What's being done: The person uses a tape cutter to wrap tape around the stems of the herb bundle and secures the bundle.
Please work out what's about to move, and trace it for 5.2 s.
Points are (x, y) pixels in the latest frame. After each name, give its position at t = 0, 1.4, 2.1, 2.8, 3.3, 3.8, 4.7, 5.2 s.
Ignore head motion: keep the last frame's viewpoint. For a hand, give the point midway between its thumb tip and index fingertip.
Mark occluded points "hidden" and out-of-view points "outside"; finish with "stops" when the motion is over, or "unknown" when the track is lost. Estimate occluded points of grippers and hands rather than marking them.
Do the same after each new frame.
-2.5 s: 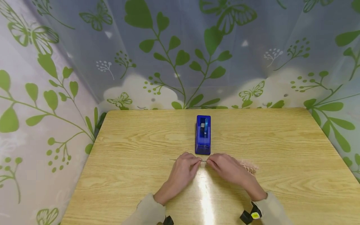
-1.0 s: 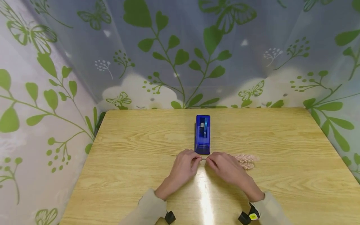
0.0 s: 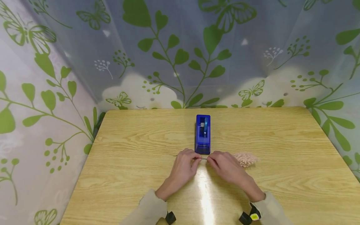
right hand: (208, 160) (208, 158) (207, 156) (207, 156) (208, 154) stops

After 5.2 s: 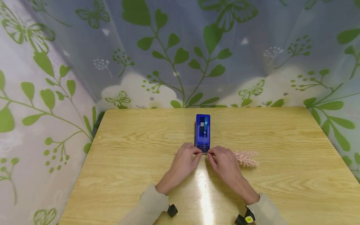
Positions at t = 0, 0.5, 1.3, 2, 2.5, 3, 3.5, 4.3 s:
dried herb bundle with pink heads: (246, 159) (246, 158) (244, 153) stops

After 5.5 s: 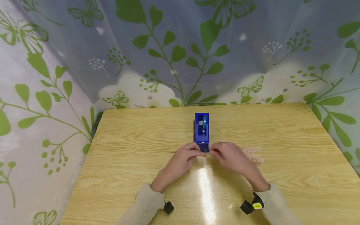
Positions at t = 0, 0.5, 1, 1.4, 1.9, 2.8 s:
right hand: (209, 151) (209, 151) (210, 151) (209, 152) (210, 153) (209, 160)

